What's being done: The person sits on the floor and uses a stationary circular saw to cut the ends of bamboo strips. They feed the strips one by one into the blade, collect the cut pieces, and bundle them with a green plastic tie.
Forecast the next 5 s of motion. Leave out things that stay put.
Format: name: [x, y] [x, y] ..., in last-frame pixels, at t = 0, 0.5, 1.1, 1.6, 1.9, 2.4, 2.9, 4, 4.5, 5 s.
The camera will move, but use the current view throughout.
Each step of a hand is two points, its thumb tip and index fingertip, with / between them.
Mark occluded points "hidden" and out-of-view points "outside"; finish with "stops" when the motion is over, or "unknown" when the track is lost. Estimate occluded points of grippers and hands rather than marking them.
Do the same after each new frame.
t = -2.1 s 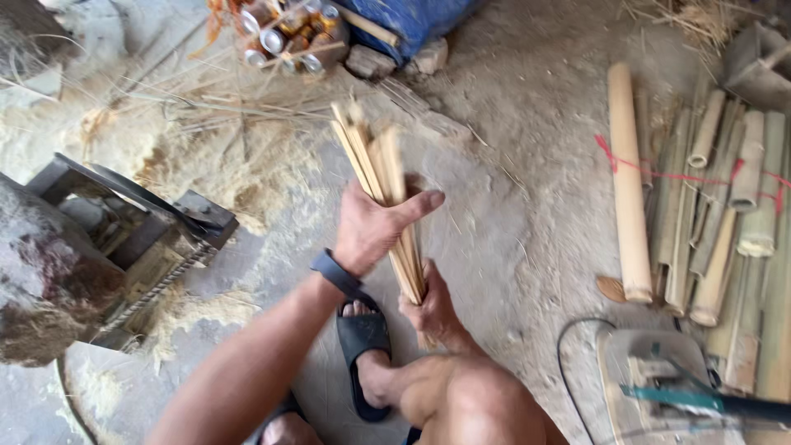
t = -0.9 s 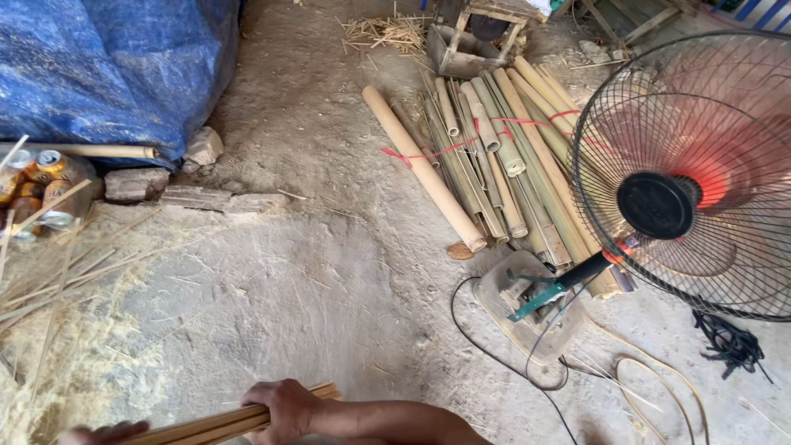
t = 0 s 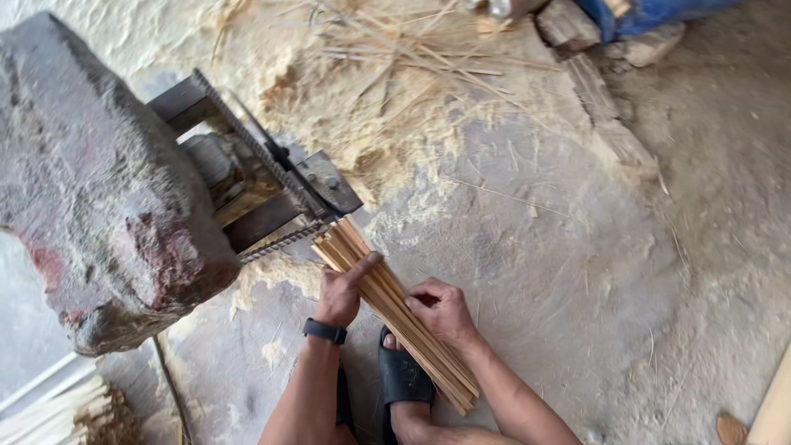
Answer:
thin bamboo strip: hidden [404, 287] [369, 265] [397, 276] [415, 283] stops
thin bamboo strip: hidden hidden hidden hidden [412, 277] [394, 272] [402, 269] [459, 236] [399, 221] [397, 228]
left hand: [371, 262]/[372, 258] [339, 253]/[342, 243] [343, 261]/[343, 239] [355, 253]/[351, 247] [343, 258]/[344, 239] [353, 259]/[350, 248] [349, 257]/[350, 249] [353, 268]/[353, 259] [408, 259]/[406, 250] [404, 264]/[403, 259]
right hand: [408, 300]/[407, 296] [407, 275]/[404, 262] [374, 257]/[373, 246] [391, 282]/[392, 270] [413, 273]/[410, 271] [372, 248]/[373, 251] [386, 276]/[390, 261] [461, 217]/[457, 214] [404, 218]/[402, 210] [421, 244]/[421, 254]

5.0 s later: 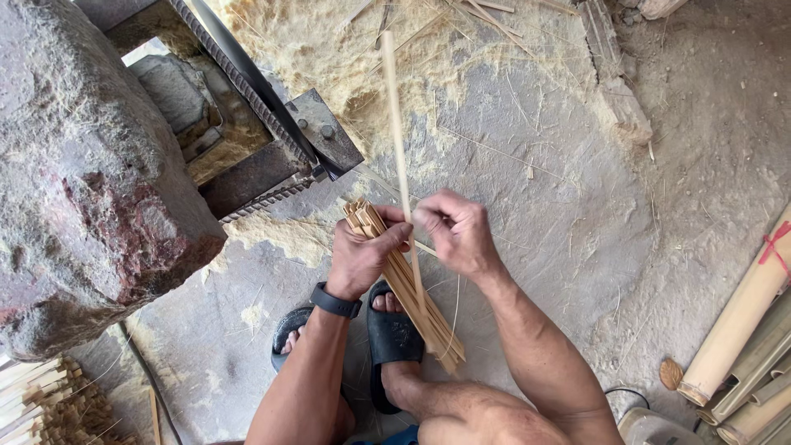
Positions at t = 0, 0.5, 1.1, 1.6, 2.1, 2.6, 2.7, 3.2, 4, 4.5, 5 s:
bundle of bamboo strips: [404, 284] [383, 281] [385, 294] [381, 281] stops
thin bamboo strip: [403, 185] [367, 199] [413, 199] [419, 256] [431, 231] [444, 203] stops
left hand: [403, 226]/[400, 219] [374, 223]/[369, 214] [370, 232]/[368, 222] [343, 213]/[341, 202] [340, 205]/[341, 198] [339, 212]/[339, 197] [341, 210]/[339, 196] [343, 209]/[345, 197] [339, 203]/[335, 193] [344, 211]/[341, 196] [350, 203]/[347, 196]
right hand: [423, 205]/[421, 215] outside/[782, 216] [409, 202]/[400, 199] [386, 218]/[382, 206] [402, 229]/[407, 215] [361, 196]/[358, 185] [347, 187]/[345, 178] [375, 225]/[371, 218] [374, 210]/[382, 195] [351, 186]/[352, 179] [379, 223]/[376, 212]

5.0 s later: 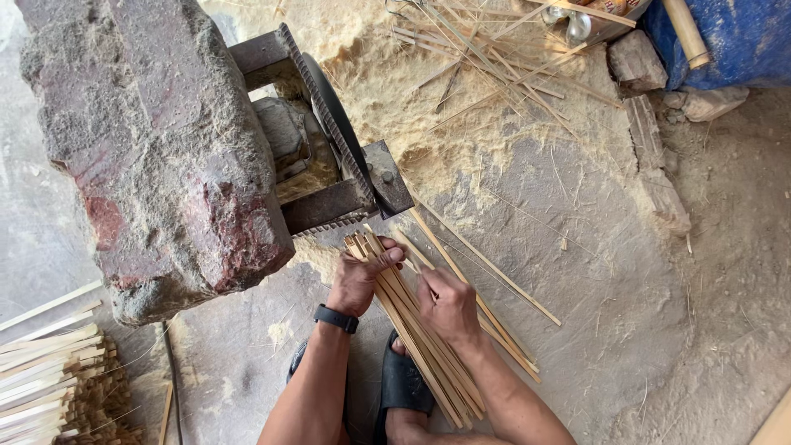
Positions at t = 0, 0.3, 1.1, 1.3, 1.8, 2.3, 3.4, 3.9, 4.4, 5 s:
left hand: [397, 254]/[394, 247] [390, 262]/[389, 251] [391, 265]/[390, 250] [390, 259]/[390, 250] [393, 260]/[394, 249] [382, 252]/[383, 244] [386, 257]/[384, 249] [385, 260]/[386, 247] [392, 256]/[395, 252] [384, 256]/[385, 254]
right hand: [419, 275]/[417, 265] [397, 236]/[396, 237] [398, 241]/[396, 236] [404, 244]/[398, 241] [413, 288]/[416, 288] [393, 238]/[390, 238] [419, 271]/[425, 259] [395, 244]/[395, 239] [422, 283]/[417, 272] [402, 251]/[400, 244]

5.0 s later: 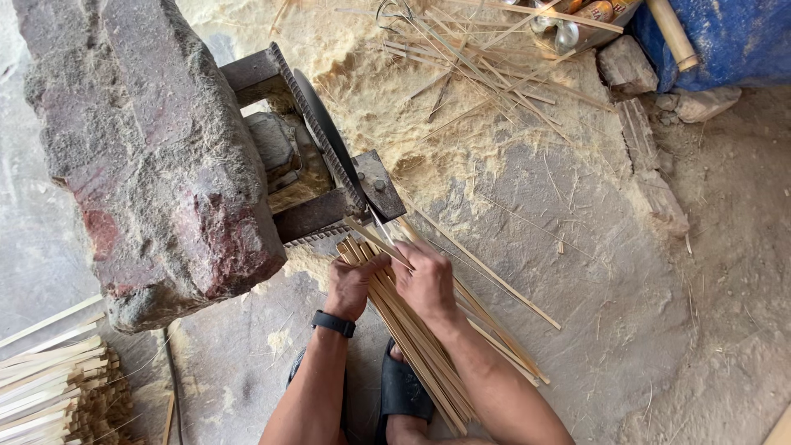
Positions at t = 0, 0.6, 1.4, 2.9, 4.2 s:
right hand: [402, 253]/[399, 247] [422, 282]/[418, 268] [400, 249]/[398, 246] [399, 249]/[397, 247] [414, 275]/[413, 261]

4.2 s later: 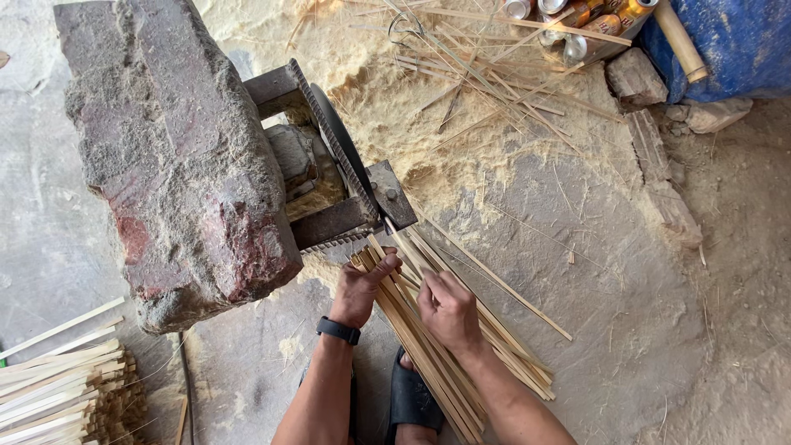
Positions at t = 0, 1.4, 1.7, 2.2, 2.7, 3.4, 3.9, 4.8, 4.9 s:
left hand: [396, 262]/[395, 253] [396, 282]/[393, 258] [396, 273]/[396, 263] [399, 273]/[399, 266] [396, 267]/[393, 262] [402, 275]/[396, 256] [392, 265]/[386, 252] [392, 274]/[394, 267] [394, 274]/[398, 266]
right hand: [425, 282]/[424, 268] [404, 255]/[404, 248] [435, 295]/[440, 279] [435, 302]/[433, 298] [415, 260]/[411, 260] [424, 280]/[423, 273] [432, 279]/[437, 265] [423, 276]/[419, 275] [435, 295]/[438, 281]

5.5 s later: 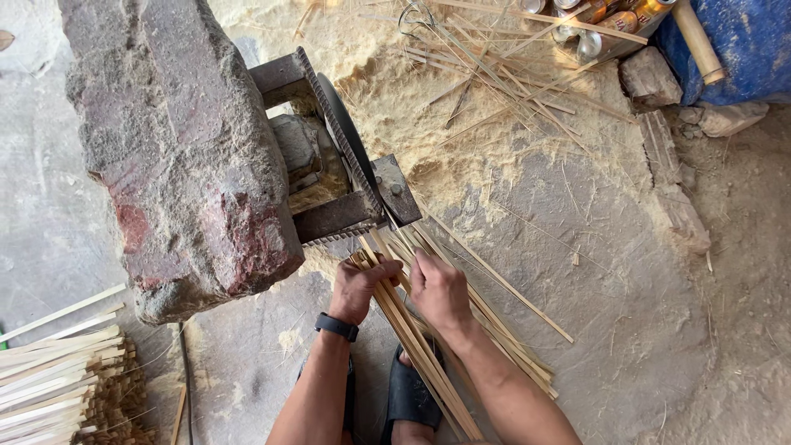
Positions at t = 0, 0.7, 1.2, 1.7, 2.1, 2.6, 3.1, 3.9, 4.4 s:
bundle of bamboo strips: [418, 342] [421, 343] [413, 343] [416, 346] [417, 346] [417, 347] [419, 342] [400, 331] [419, 324]
left hand: [394, 267]/[394, 262] [402, 268]/[402, 261] [372, 264]/[371, 263] [384, 263]/[381, 250] [381, 265]/[382, 258] [390, 268]/[390, 263] [396, 261]/[394, 253] [362, 272]/[363, 268] [396, 261]/[400, 251]
right hand: [417, 263]/[416, 256] [429, 282]/[426, 265] [425, 267]/[422, 258] [433, 289]/[431, 283] [426, 302]/[424, 295] [409, 253]/[407, 247] [425, 295]/[423, 281] [442, 290]/[432, 287] [425, 284]/[422, 274]

